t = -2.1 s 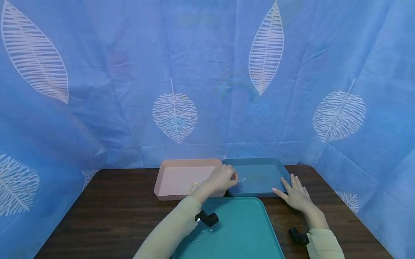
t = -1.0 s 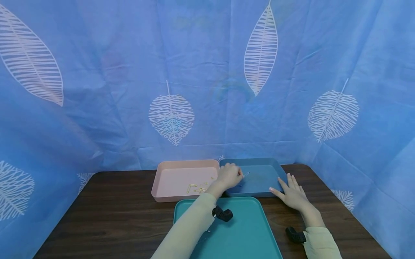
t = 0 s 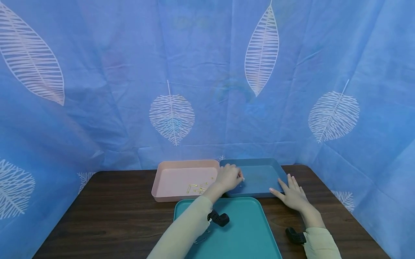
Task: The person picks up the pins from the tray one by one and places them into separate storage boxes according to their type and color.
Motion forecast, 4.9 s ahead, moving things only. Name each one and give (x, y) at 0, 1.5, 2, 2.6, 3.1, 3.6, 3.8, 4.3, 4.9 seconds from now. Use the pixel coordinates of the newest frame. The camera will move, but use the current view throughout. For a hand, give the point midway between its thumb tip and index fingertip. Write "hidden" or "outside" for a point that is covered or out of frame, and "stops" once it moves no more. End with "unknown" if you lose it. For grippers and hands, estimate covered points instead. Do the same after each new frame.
silver safety pin: (205, 232) (205, 232) (205, 232) (205, 232) (206, 232) (207, 232) (207, 232) (209, 227) (218, 218)
left hand: (248, 180) (220, 207) (208, 222) (206, 232) (205, 235) (204, 236) (204, 235) (206, 229) (216, 219)

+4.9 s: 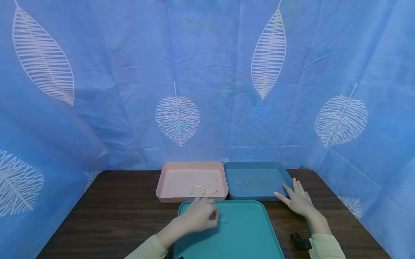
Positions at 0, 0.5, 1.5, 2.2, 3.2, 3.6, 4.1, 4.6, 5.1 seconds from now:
silver safety pin: (222, 220) (232, 213) (242, 197) (246, 185) (243, 191) (243, 191) (243, 191) hidden hidden
left hand: (220, 222) (231, 214) (241, 199) (246, 185) (244, 184) (243, 186) (236, 195) (225, 207) (215, 222)

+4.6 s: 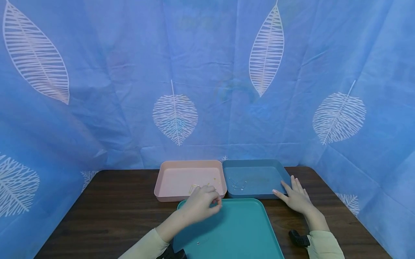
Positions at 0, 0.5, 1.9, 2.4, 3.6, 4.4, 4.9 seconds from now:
small silver safety pin: (198, 243) (198, 243) hidden (200, 244) (213, 233) (230, 216) (237, 202)
left hand: (224, 206) (214, 220) (203, 247) (202, 248) (210, 234) (228, 217) (235, 204)

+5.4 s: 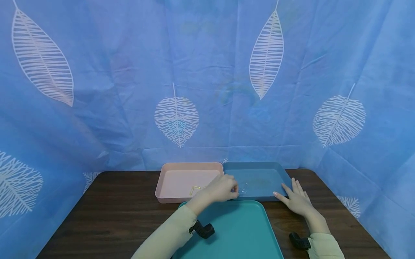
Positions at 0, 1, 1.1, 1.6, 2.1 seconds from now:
small silver safety pin: (242, 192) (241, 183) (241, 183) (240, 184) (239, 187)
left hand: (241, 194) (242, 182) stops

